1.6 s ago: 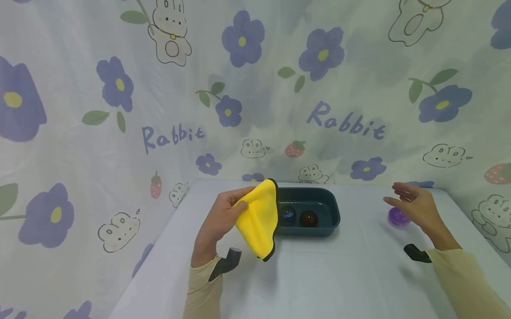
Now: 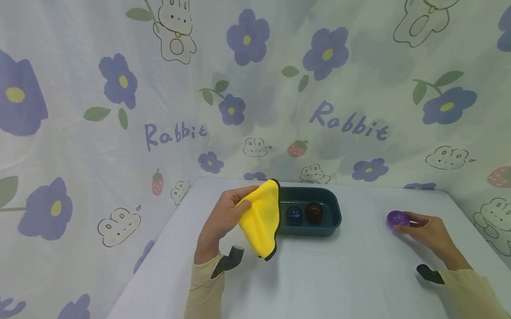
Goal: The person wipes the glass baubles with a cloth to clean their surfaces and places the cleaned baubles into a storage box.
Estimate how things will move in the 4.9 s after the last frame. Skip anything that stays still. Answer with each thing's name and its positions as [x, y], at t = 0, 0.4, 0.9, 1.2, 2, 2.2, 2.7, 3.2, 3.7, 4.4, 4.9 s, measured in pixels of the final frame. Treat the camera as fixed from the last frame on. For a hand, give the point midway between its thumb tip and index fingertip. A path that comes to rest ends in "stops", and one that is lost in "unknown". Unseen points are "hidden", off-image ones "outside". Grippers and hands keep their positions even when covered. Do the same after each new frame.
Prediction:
yellow cloth with black trim: [263, 219] [265, 219] [267, 219] [271, 220] [282, 219] [285, 218] [292, 214] [290, 215] [292, 213] [295, 209] [296, 207]
purple glass bauble: [398, 221] [388, 215] [369, 209] [355, 207] [314, 206] [305, 205] [306, 204] [303, 204] [306, 199] [309, 203] [305, 208]
left hand: [248, 196] [250, 196] [254, 196] [258, 198] [271, 198] [275, 199] [285, 199] [281, 200] [280, 200] [287, 203] [289, 205]
right hand: [395, 222] [386, 217] [366, 209] [352, 207] [307, 205] [299, 206] [296, 204] [294, 205] [298, 201] [298, 203] [292, 213]

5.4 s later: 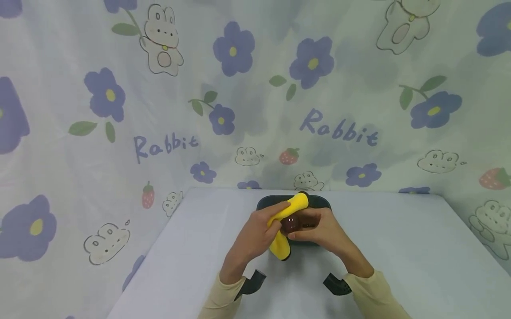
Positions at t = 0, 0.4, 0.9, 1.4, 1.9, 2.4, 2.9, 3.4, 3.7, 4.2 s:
yellow cloth with black trim: [282, 218] [278, 228] [282, 229] [283, 228] [282, 224] [280, 220] [277, 221] [277, 229] [280, 229] [282, 230]
purple glass bauble: [291, 224] [289, 220] [294, 211] [297, 207] [298, 209] [294, 217] [289, 222] [289, 219] [293, 212] [298, 207]
right hand: [280, 227] [281, 222] [288, 213] [291, 209] [290, 210] [282, 221] [279, 226] [282, 221] [285, 215] [290, 210]

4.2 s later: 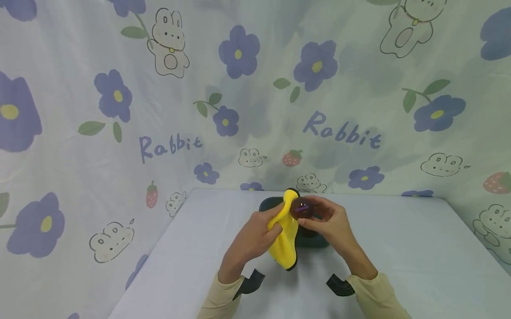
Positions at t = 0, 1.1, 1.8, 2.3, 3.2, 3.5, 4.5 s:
purple glass bauble: [301, 208] [297, 218] [293, 220] [295, 214] [306, 207] [303, 210] [293, 223]
right hand: [293, 210] [286, 222] [284, 224] [289, 216] [298, 208] [295, 212] [284, 225]

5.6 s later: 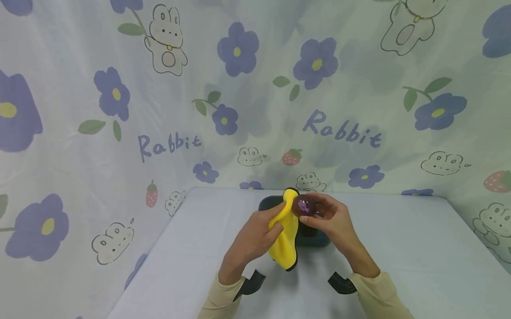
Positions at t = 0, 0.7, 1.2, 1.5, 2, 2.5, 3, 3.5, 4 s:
yellow cloth with black trim: [286, 230] [285, 223] [283, 221] [277, 229] [279, 230] [284, 230] [283, 228] [283, 223] [281, 220]
purple glass bauble: [303, 206] [300, 214] [293, 222] [290, 224] [293, 218] [301, 207] [302, 207] [296, 216] [291, 223]
right hand: [297, 208] [290, 216] [283, 223] [284, 226] [286, 219] [295, 209] [295, 208] [288, 218] [282, 225]

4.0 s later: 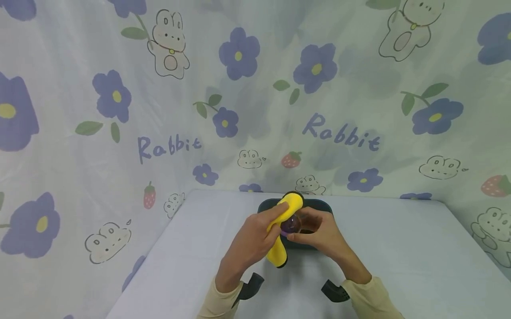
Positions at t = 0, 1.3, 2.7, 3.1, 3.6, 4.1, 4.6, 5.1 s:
yellow cloth with black trim: [280, 222] [283, 232] [279, 223] [276, 234] [278, 234] [283, 230] stops
purple glass bauble: [291, 225] [300, 210] [291, 224] [288, 225] [291, 222] [298, 211] [299, 209] [298, 214]
right hand: [281, 227] [294, 212] [281, 225] [282, 225] [286, 222] [292, 214] [295, 211] [289, 215]

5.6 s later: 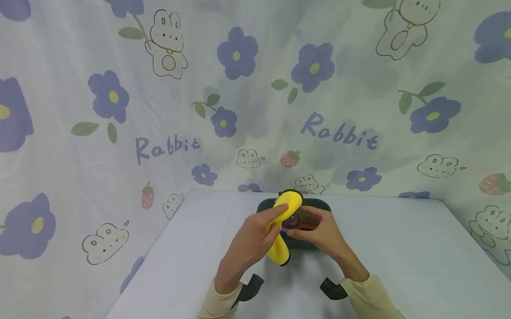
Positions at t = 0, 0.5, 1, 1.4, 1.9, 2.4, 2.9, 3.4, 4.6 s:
yellow cloth with black trim: [280, 222] [277, 223] [274, 232] [278, 232] [281, 233] [281, 226] [280, 222] [276, 233] [283, 235]
purple glass bauble: [291, 222] [287, 226] [286, 222] [292, 213] [301, 205] [299, 211] [291, 221] [289, 224] [300, 212]
right hand: [282, 222] [278, 228] [281, 223] [288, 215] [296, 208] [290, 213] [283, 223] [282, 224] [291, 213]

